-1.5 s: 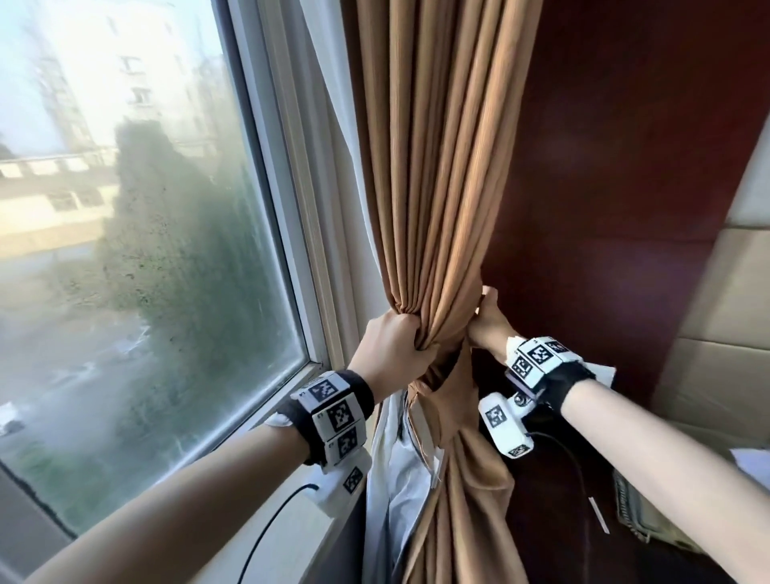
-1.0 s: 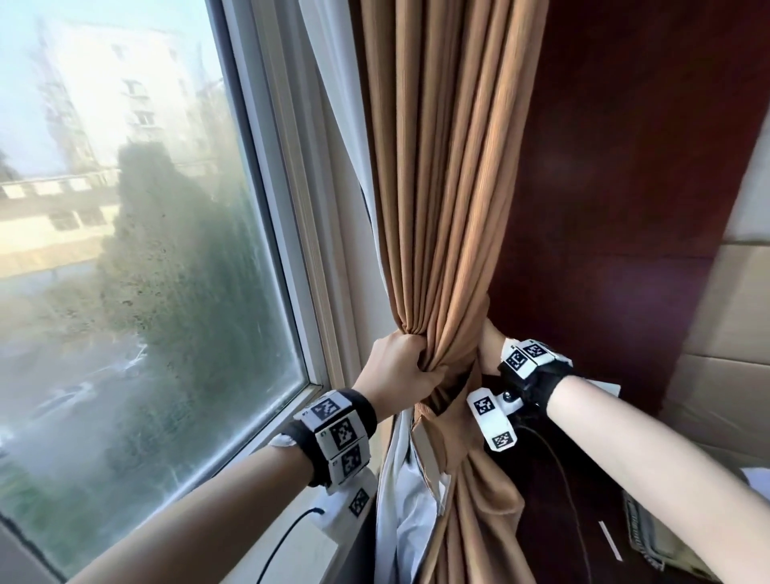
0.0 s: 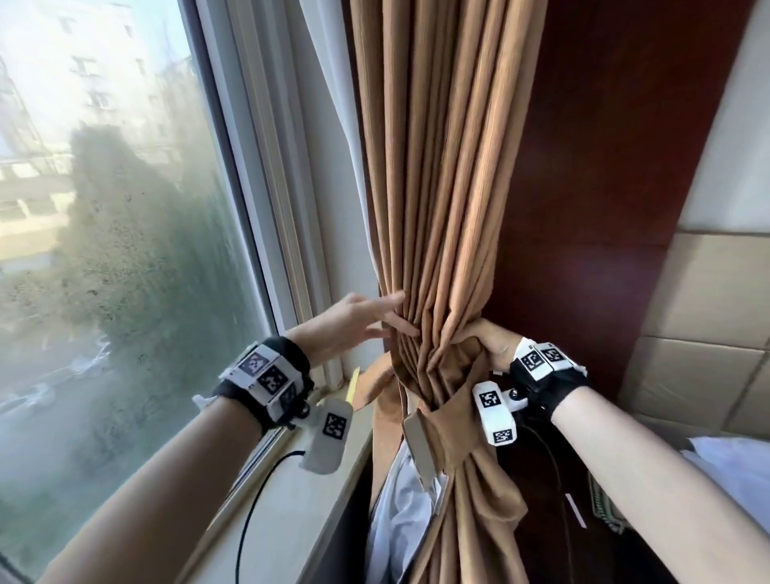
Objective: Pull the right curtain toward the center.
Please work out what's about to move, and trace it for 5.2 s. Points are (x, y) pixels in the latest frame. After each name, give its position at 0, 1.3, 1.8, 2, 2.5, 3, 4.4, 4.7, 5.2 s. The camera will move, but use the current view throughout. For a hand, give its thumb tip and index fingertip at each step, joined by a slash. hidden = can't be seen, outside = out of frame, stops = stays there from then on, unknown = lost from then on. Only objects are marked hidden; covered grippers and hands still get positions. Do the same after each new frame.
brown curtain with white lining: (431, 247) (405, 277) (415, 271) (415, 272) (410, 278) (403, 279) (430, 273) stops
brown fabric tieback: (451, 427) (430, 432) (436, 420) (436, 415) (430, 415) (419, 415) (417, 410) stops
left hand: (412, 306)/(413, 337) (394, 448)/(389, 448) (408, 417)/(385, 432) (394, 408)/(381, 423) (417, 426)/(383, 421) (402, 406)/(394, 411) (398, 431)/(394, 414) (419, 428)/(410, 422) (412, 410)/(416, 406)
right hand: (442, 345)/(425, 340) (420, 347)/(407, 326) (427, 339)/(416, 323) (429, 337)/(418, 323) (424, 335)/(412, 323) (438, 354)/(446, 317) (423, 410)/(423, 375) (420, 407)/(416, 374) (418, 407)/(415, 379)

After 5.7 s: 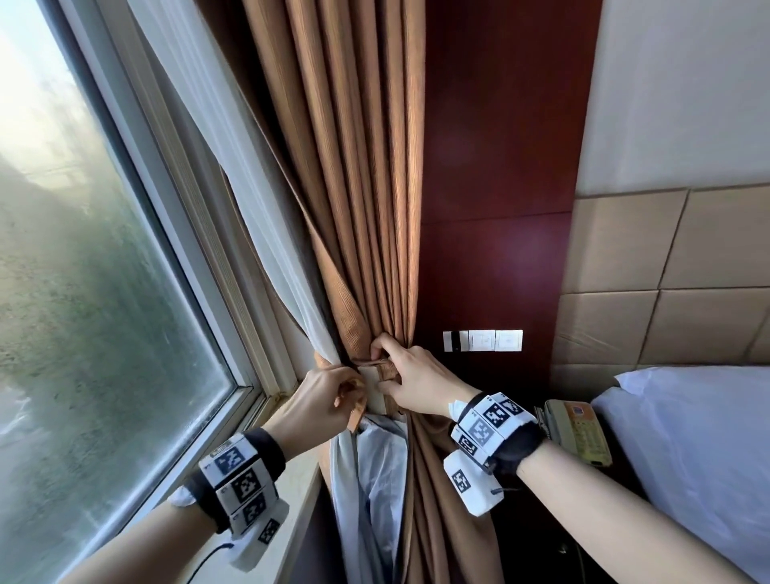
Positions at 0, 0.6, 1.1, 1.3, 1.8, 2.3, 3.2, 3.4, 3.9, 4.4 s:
brown curtain with white lining: (365, 259) (363, 262) (361, 258) (362, 262) (371, 268) (372, 269) (377, 278) (376, 278) (374, 271) (373, 266)
brown fabric tieback: (371, 385) (370, 385) (373, 383) (372, 380) (383, 380) (382, 372) (390, 369) stops
left hand: (359, 393)/(366, 391) (363, 383)/(357, 395) (363, 373)/(362, 386) (369, 366)/(357, 373) (373, 367)/(364, 370) (374, 357)/(373, 359) (371, 372)/(378, 367) (369, 376)/(376, 372) (385, 349)/(380, 362) (389, 356)/(377, 362)
right hand: (382, 383)/(373, 354) (380, 383)/(371, 355) (384, 381)/(370, 354) (384, 382)/(372, 353) (381, 418)/(377, 351) (373, 385)/(380, 350) (390, 376)/(384, 345) (384, 389)/(381, 342) (388, 391)/(389, 338) (382, 396)/(386, 339)

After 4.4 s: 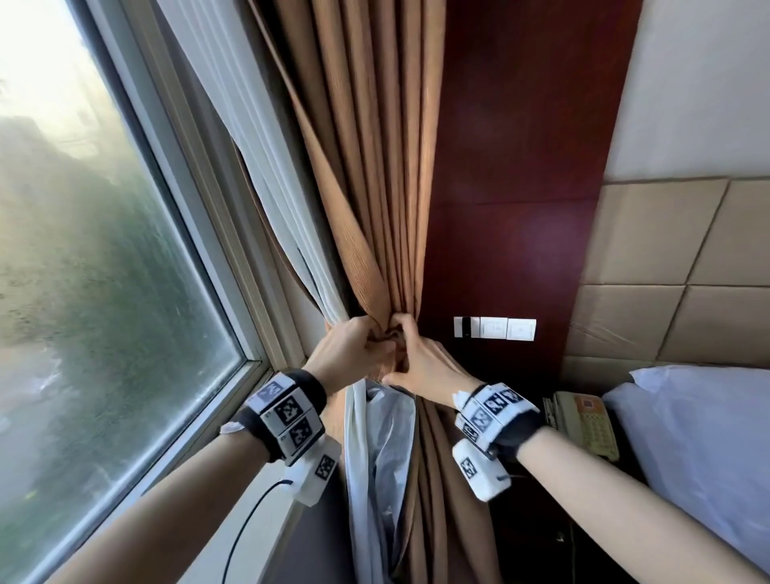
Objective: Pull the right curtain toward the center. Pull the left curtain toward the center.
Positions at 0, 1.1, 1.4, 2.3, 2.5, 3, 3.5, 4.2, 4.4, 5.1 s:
brown curtain with white lining: (381, 247) (368, 271) (370, 270) (383, 243) (383, 259) (383, 259) (383, 259) hidden hidden hidden
brown fabric tieback: (393, 352) (364, 353) (364, 353) (364, 353) (364, 353) (364, 353) hidden hidden hidden hidden
left hand: (392, 339)/(380, 344) (340, 380)/(302, 336) (362, 403)/(343, 421) (392, 430)/(398, 410) (404, 446)/(408, 457) (345, 486)/(350, 502) outside unknown
right hand: (383, 378)/(391, 322) (397, 405)/(425, 379) (383, 408)/(411, 424) (398, 386)/(429, 395) (424, 413)/(435, 415) (394, 482)/(395, 484) outside unknown

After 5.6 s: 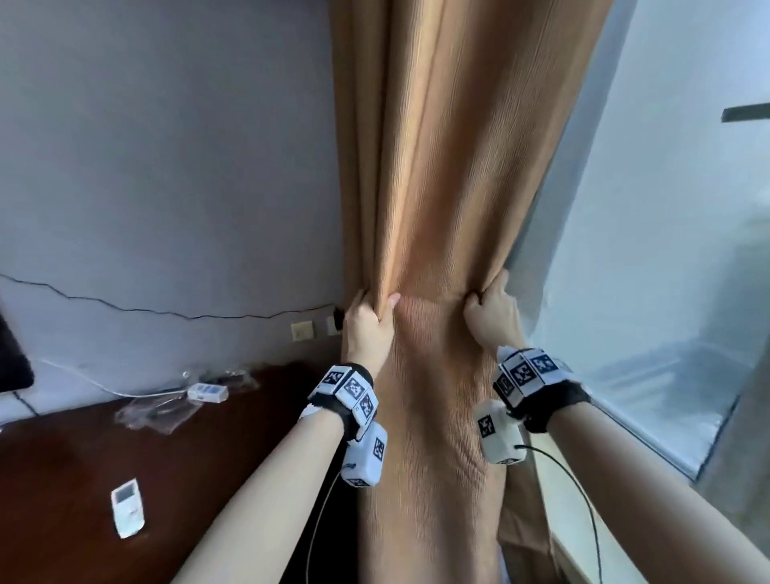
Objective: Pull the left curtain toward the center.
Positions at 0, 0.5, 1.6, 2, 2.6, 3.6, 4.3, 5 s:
brown curtain: (436, 265) (379, 254) (367, 211) (381, 205) (379, 231) (367, 206) (343, 230) (361, 246)
white lining curtain: hidden (511, 201) (511, 201) (511, 201) (446, 223) (412, 233) (405, 254) (418, 277)
left hand: (394, 290)/(377, 300) (364, 247)/(363, 257) (354, 233)/(354, 241) (367, 253)/(364, 261) (395, 247)/(364, 233) (437, 281)/(392, 269) (372, 292)/(361, 294) (417, 306)/(393, 316)
right hand: (478, 299)/(489, 286) (418, 250)/(438, 233) (395, 240)/(410, 229) (410, 284)/(424, 257) (430, 334)/(407, 301) (459, 291)/(451, 282) (513, 297)/(504, 303) (446, 363)/(452, 338)

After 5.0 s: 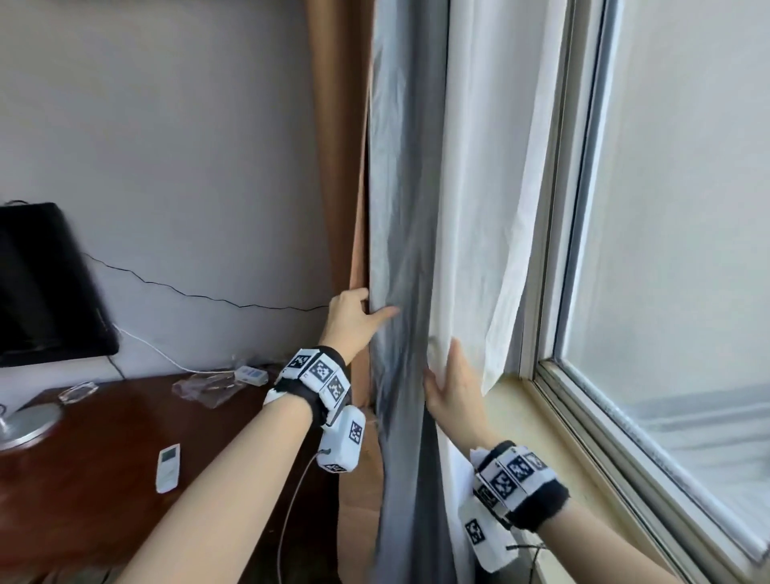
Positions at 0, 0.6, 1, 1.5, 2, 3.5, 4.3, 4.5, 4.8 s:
brown curtain: (348, 241) (351, 240) (340, 239) (355, 243) (375, 236) (310, 239) (321, 244) (322, 246) (323, 255)
white lining curtain: (445, 277) (437, 277) (427, 275) (446, 279) (448, 263) (408, 276) (421, 279) (428, 280) (420, 286)
left hand: (399, 306)/(377, 315) (387, 310)/(387, 311) (379, 319)/(369, 283) (375, 325)/(414, 288) (446, 320)/(429, 339) (347, 300)/(338, 311) (359, 307)/(353, 317) stops
right hand: (427, 371)/(437, 343) (423, 347)/(415, 325) (439, 307)/(451, 313) (482, 319)/(489, 330) (424, 352)/(422, 326) (421, 316)/(438, 324) (428, 330)/(419, 321) (428, 293)/(459, 285) (420, 296)/(421, 312)

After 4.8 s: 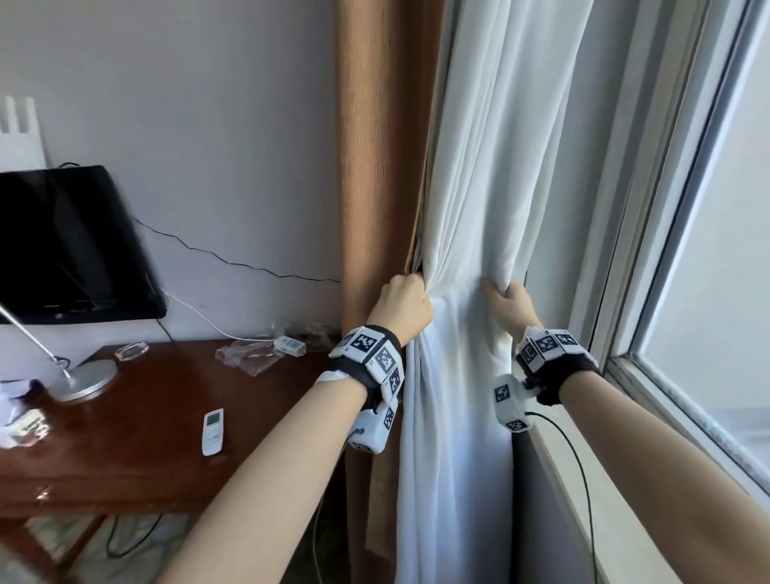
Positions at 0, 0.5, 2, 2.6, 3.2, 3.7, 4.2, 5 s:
brown curtain: (379, 229) (381, 221) (370, 226) (401, 196) (404, 221) (395, 230) (395, 224) (410, 212)
white lining curtain: (472, 265) (483, 261) (472, 277) (506, 267) (485, 280) (481, 293) (497, 294) (516, 277)
left hand: (418, 293)/(414, 298) (441, 296)/(433, 298) (418, 288)/(409, 291) (485, 298)/(449, 310) (466, 292)/(449, 285) (454, 290)/(436, 280) (451, 291)/(434, 282) (508, 283)/(480, 289)
right hand: (485, 279)/(485, 298) (474, 355)/(478, 309) (512, 305)/(518, 331) (455, 368)/(458, 327) (476, 275)/(512, 274) (493, 292)/(511, 308) (538, 319)/(544, 338) (471, 338)/(470, 325)

